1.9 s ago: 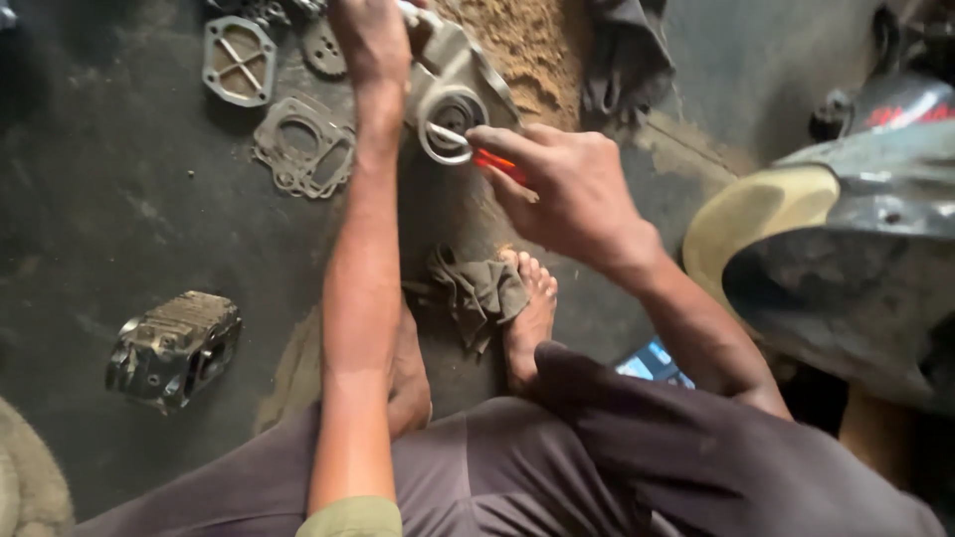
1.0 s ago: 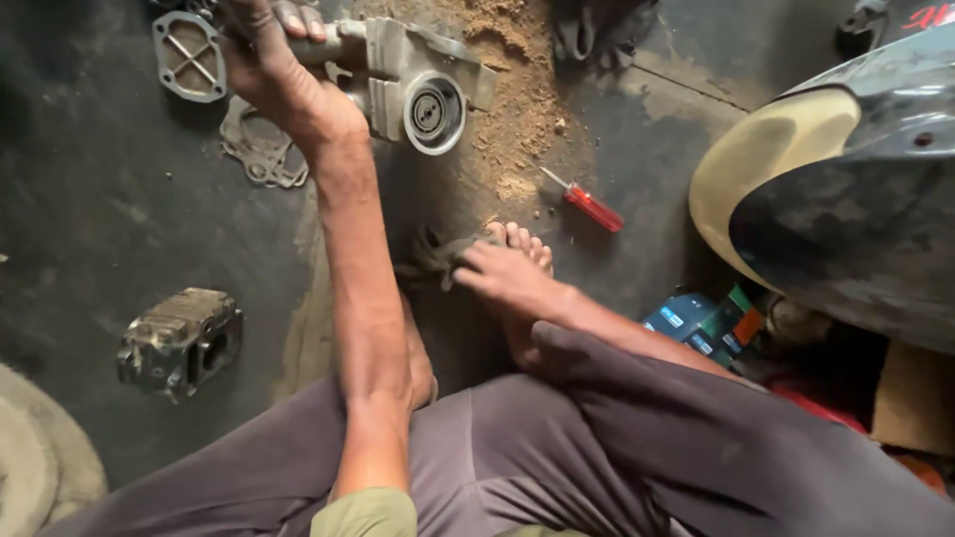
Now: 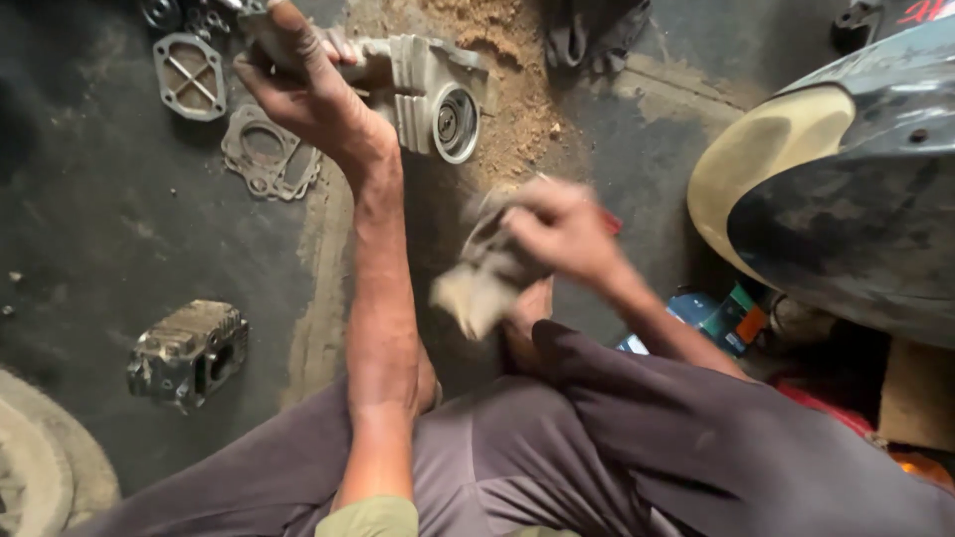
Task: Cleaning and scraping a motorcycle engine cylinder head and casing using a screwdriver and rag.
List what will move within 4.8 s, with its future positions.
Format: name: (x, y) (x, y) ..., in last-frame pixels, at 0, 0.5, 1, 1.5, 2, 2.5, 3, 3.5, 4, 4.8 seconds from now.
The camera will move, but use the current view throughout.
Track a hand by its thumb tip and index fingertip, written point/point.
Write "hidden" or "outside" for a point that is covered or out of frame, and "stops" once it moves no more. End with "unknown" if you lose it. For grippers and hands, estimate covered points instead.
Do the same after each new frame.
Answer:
finned metal cylinder head with intake pipe: (422, 90) (401, 86) (387, 73) (412, 89) (404, 94) (403, 94) (410, 101) (410, 108) (415, 102) (422, 106)
dirty olive-grey rag: (485, 272) (441, 114) (428, 111) (494, 118) (461, 96) (469, 92) (482, 144) (555, 147) (459, 262) (478, 273)
left hand: (290, 26)/(280, 32) (274, 32)/(276, 36) (250, 28)/(267, 32) (245, 19)/(265, 30) (240, 23)/(257, 33) (223, 20)/(248, 31) (220, 29)/(260, 51) (211, 32)/(244, 42) (221, 32)/(250, 39) (237, 29)/(268, 44)
right hand: (508, 224)/(500, 214) (440, 171)/(438, 142) (440, 126)/(412, 81) (514, 137)/(495, 100) (462, 133)/(451, 84) (480, 131)/(470, 96) (505, 129)/(509, 69) (564, 158)/(562, 149) (488, 270)/(472, 241) (499, 261)/(472, 226)

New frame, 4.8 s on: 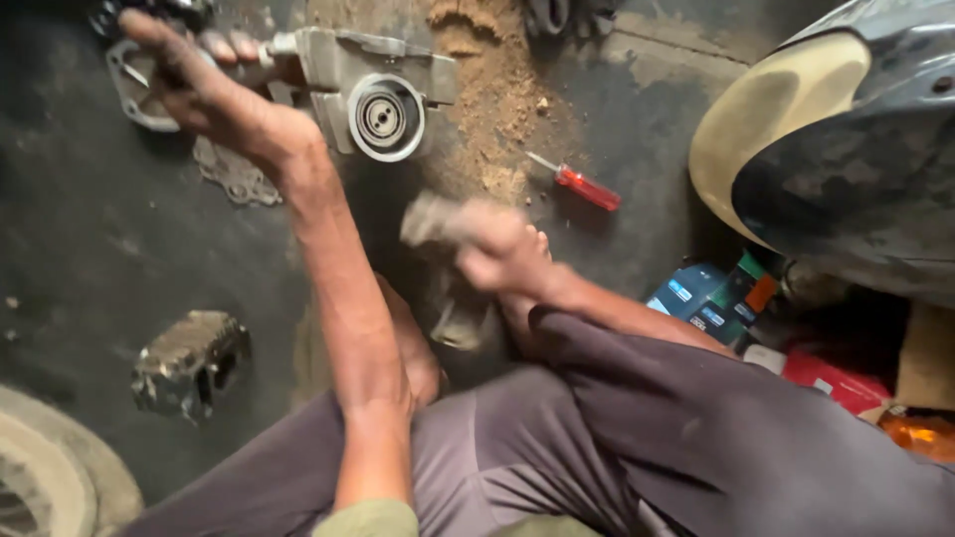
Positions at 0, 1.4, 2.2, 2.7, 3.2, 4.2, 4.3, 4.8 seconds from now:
finned metal cylinder head with intake pipe: (370, 87) (370, 69) (349, 62) (367, 63) (363, 79) (358, 50) (360, 48) (359, 38)
dirty olive-grey rag: (448, 261) (472, 112) (408, 57) (473, 13) (413, 158) (436, 133) (437, 134) (411, 128)
left hand: (144, 26)/(189, 36) (139, 37)/(171, 23) (140, 47)/(197, 46) (151, 13)/(157, 19) (192, 24)/(193, 29) (151, 9)/(191, 26) outside/(189, 27) (116, 11)/(203, 38)
right hand: (467, 248)/(432, 215) (475, 112)/(480, 64) (424, 119)/(411, 62) (465, 47)/(474, 32) (423, 138)/(428, 130) (408, 160)/(391, 142) (404, 180)/(384, 156) (380, 168)/(373, 133)

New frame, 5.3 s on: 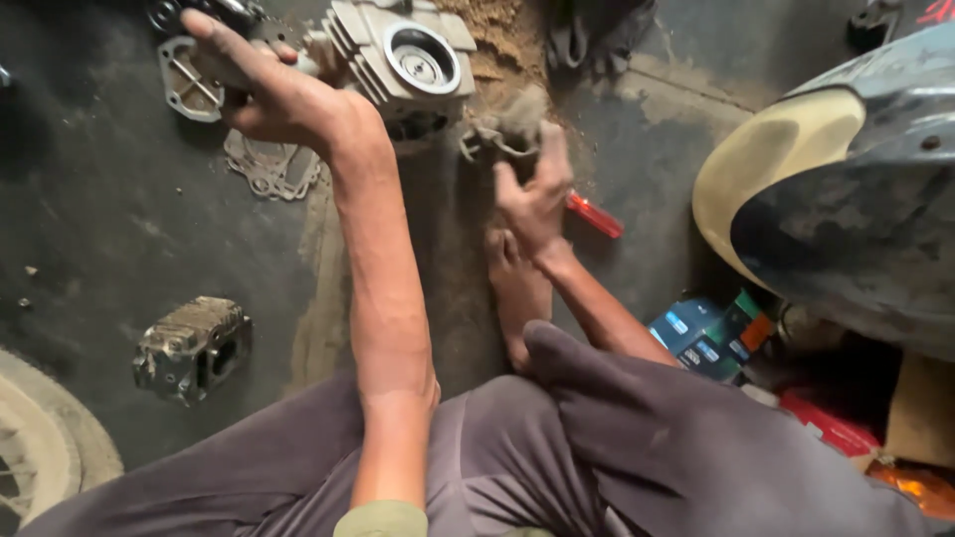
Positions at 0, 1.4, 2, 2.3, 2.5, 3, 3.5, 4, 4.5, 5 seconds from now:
finned metal cylinder head with intake pipe: (401, 63) (400, 66) (401, 68) (404, 71) (401, 71) (403, 74) (394, 62) (385, 63) (391, 119) (399, 171)
dirty olive-grey rag: (507, 131) (421, 143) (500, 116) (448, 154) (410, 186) (475, 157) (413, 143) (371, 168) (439, 287) (439, 287)
left hand: (195, 18)/(237, 34) (205, 39)/(251, 58) (205, 24)/(260, 53) (219, 18)/(256, 50) (218, 14)/(255, 48) (218, 15)/(250, 24) (218, 9)/(257, 28) outside/(238, 8) outside (510, 46)/(480, 77)
right hand: (500, 165)/(514, 129) (414, 188)/(397, 143) (479, 161)/(483, 135) (440, 194)/(450, 145) (416, 217)/(397, 179) (503, 179)/(480, 147) (401, 184)/(376, 151) (390, 218)/(370, 171) (518, 243)/(524, 220) (576, 232)/(584, 207)

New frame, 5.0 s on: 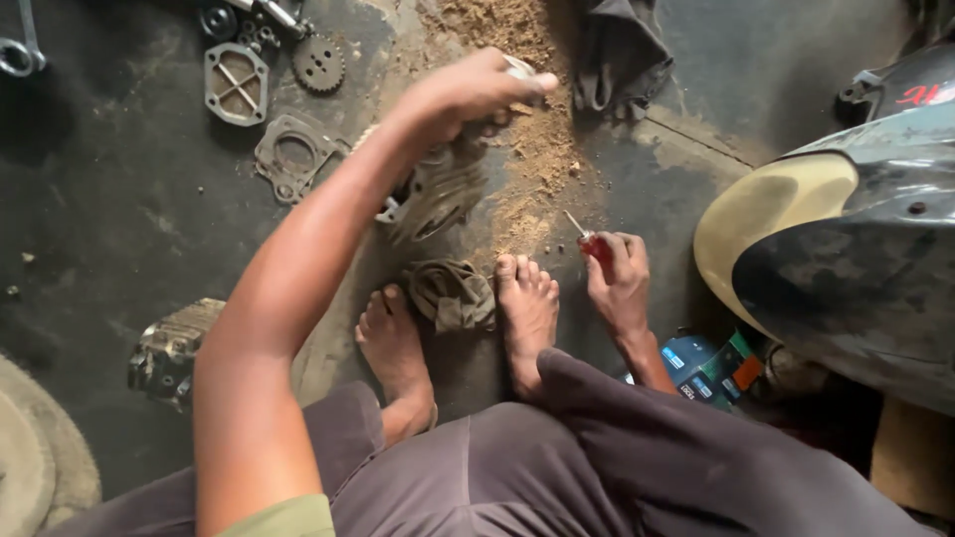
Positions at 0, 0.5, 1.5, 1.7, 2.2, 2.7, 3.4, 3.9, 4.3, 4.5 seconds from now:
finned metal cylinder head with intake pipe: (437, 191) (442, 203) (410, 213) (431, 230) (449, 204) (444, 206) (441, 208) (440, 206) (440, 195) (440, 195)
red-handled screwdriver: (594, 246) (534, 253) (562, 215) (566, 210) (548, 199) (544, 186) (512, 149) (510, 157) (538, 154) (546, 175)
left hand: (556, 87)/(523, 111) (542, 125)/(513, 116) (482, 115)/(442, 92) (484, 153)/(437, 130) (461, 260)/(407, 159) (450, 279)/(407, 167) (455, 277)/(408, 166) (454, 277)/(408, 162) (458, 272)/(409, 150) (455, 270)/(419, 146)
right hand: (590, 257)/(600, 235) (531, 264)/(537, 238) (541, 242)/(545, 202) (541, 234)/(543, 195) (523, 233)/(520, 198) (513, 231)/(516, 192) (509, 228)/(498, 178) (507, 242)/(495, 188) (516, 237)/(510, 185) (515, 243)/(507, 194)

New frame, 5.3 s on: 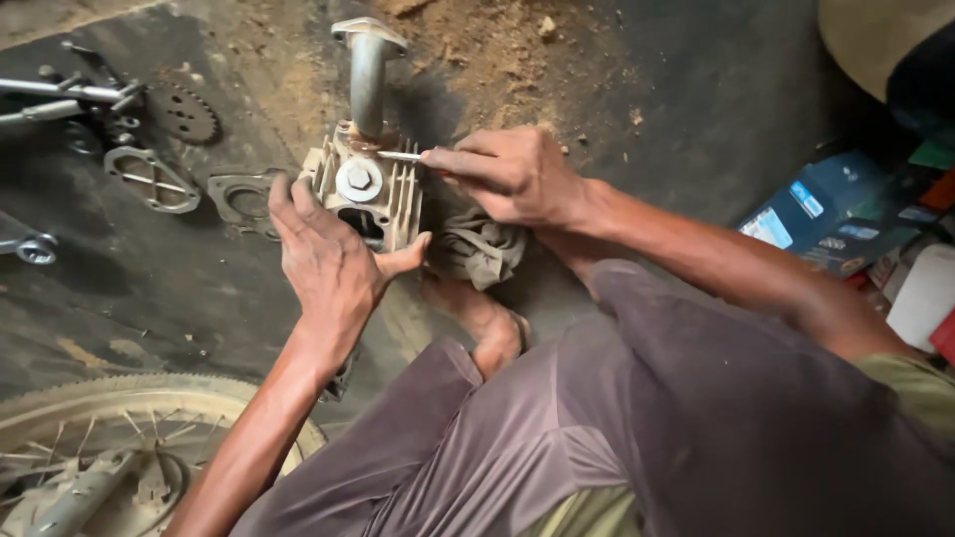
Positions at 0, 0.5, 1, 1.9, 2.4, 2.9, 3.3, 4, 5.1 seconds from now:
red-handled screwdriver: (418, 158) (416, 155) (373, 156) (401, 168) (414, 159) (409, 147) (411, 155) (367, 152) (346, 160)
right hand: (454, 181)/(431, 157) (456, 172)/(430, 154) (420, 177)/(392, 153) (434, 198)/(385, 162) (460, 180)/(430, 154) (463, 167)/(413, 142) (449, 179)/(399, 152) (410, 187)/(372, 149) (392, 186)/(358, 155)

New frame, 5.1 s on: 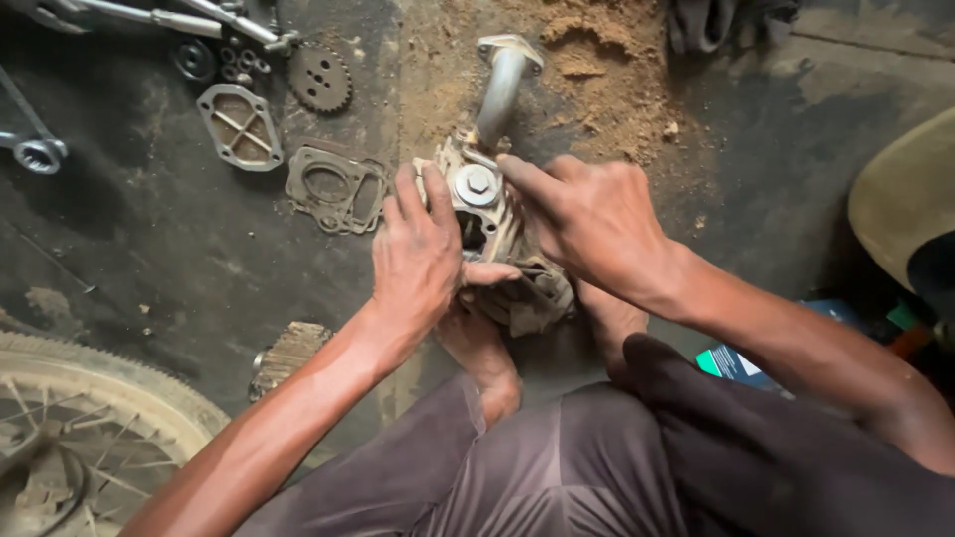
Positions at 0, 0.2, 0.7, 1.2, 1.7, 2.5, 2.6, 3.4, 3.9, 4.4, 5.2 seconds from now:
red-handled screwdriver: (489, 161) (490, 157) (494, 157) (541, 167) (508, 149) (489, 147) (487, 146) (509, 141) (502, 145) stops
left hand: (513, 276)/(422, 166) (513, 280)/(425, 167) (517, 277)/(424, 168) (517, 277)/(425, 168) (517, 270)/(424, 162) (516, 261)/(428, 165) stops
right hand: (522, 199)/(505, 161) (527, 197)/(508, 161) (532, 196)/(512, 158) (558, 188)/(544, 159) (548, 182)/(521, 147) (529, 186)/(503, 144) (534, 184)/(502, 140) (546, 184)/(514, 132) (536, 188)/(508, 132) stops

